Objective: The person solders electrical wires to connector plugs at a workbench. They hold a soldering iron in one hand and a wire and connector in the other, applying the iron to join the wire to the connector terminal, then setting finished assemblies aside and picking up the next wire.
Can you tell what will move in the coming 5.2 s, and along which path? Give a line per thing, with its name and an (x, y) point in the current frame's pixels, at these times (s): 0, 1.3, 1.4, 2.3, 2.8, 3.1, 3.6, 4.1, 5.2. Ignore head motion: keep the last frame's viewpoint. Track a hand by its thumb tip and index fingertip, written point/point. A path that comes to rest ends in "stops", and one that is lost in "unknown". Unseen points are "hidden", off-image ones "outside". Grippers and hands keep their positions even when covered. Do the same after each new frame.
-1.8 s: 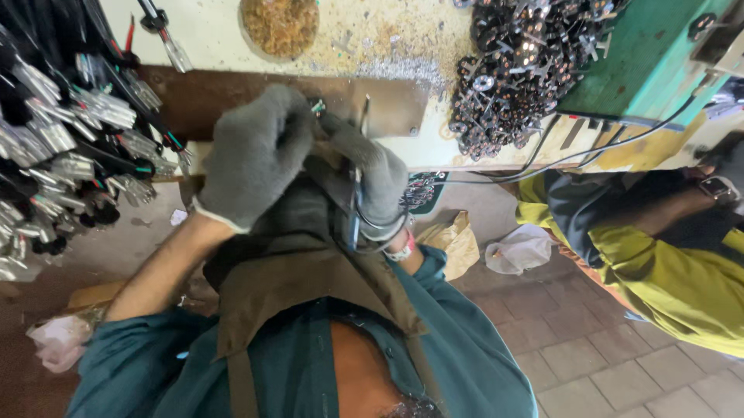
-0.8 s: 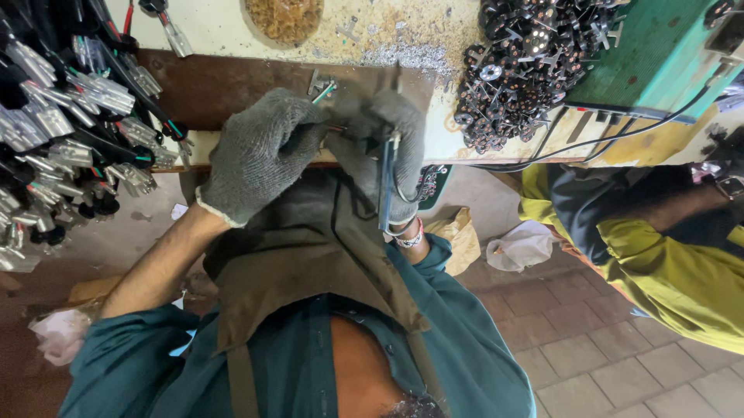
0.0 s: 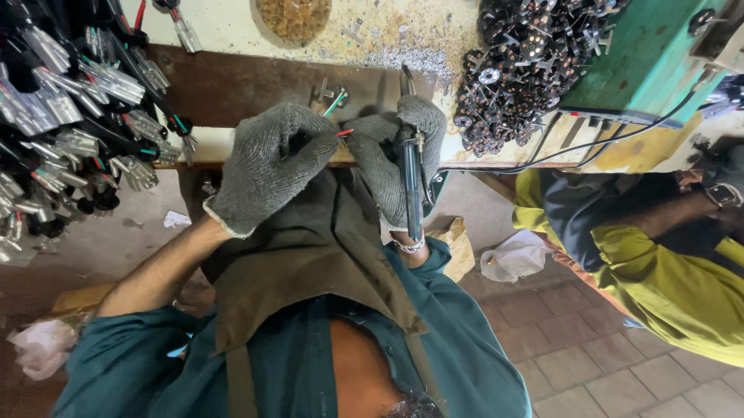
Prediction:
soldering iron with blue handle: (410, 151) (408, 135) (408, 136) (377, 142) (381, 136) (381, 138) (406, 163) (384, 162) (373, 166)
black cable with red and green leads: (323, 122) outside (255, 55) (324, 102) (326, 100) (326, 102) (326, 106) (328, 98) (326, 97)
small round black connector: (334, 94) outside outside (337, 96) (339, 94) (340, 95) (337, 97) (337, 91) (337, 90)
left hand: (329, 144)/(324, 137) outside (280, 57)/(273, 56) (332, 121)/(327, 108) (326, 106)/(319, 100) (327, 114)/(318, 102) (332, 122)/(321, 109) (331, 108)/(319, 98) (333, 114)/(328, 93)
right hand: (351, 145)/(401, 110) (372, 113)/(400, 99) (371, 109)/(394, 98) (341, 121)/(357, 102) (332, 119)/(356, 91) (335, 121)/(361, 96) (369, 139)/(378, 119) (366, 151)/(369, 135) (358, 144)/(360, 137)

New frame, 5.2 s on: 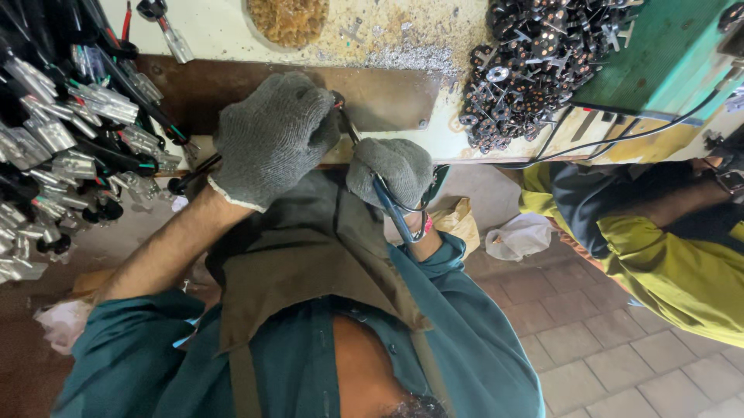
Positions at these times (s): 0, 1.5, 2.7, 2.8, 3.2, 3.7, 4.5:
soldering iron with blue handle: (374, 176) (459, 198) (419, 171) (405, 160) (360, 169) (431, 168) (433, 142)
black cable with red and green leads: (325, 109) (326, 115) (300, 109) (300, 110) (300, 107) (341, 120) outside
small round black connector: (337, 101) (334, 108) (312, 102) (312, 103) (312, 102) (353, 114) hidden
small round black connector: hidden hidden (375, 98) (375, 98) (377, 94) (376, 74) (376, 74)
left hand: (333, 125)/(327, 105) (325, 118)/(317, 115) (295, 110)/(293, 113) (299, 113)/(293, 115) (307, 111)/(295, 112) (343, 129)/(340, 122) (326, 126)/(332, 88)
right hand: (359, 153)/(361, 149) (428, 158)/(426, 155) (375, 129)/(415, 127) (365, 124)/(400, 118) (368, 144)/(359, 124) (397, 142)/(407, 127) (406, 106)/(425, 97)

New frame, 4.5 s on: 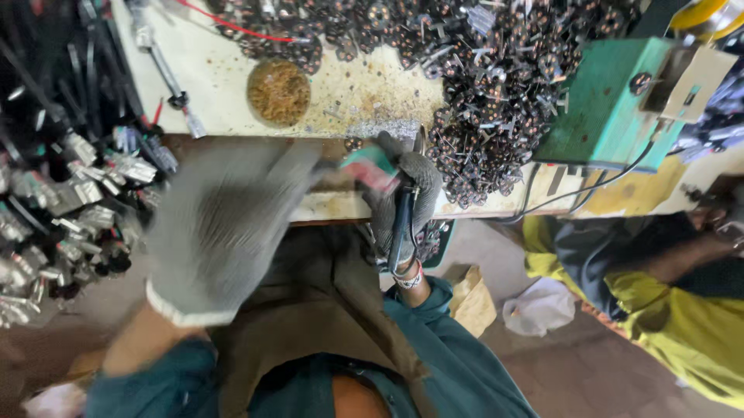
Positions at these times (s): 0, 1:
soldering iron with blue handle: (407, 200) (385, 223)
left hand: (290, 181)/(292, 149) (295, 197)/(307, 192)
right hand: (379, 170)/(395, 161) (337, 181)/(346, 170)

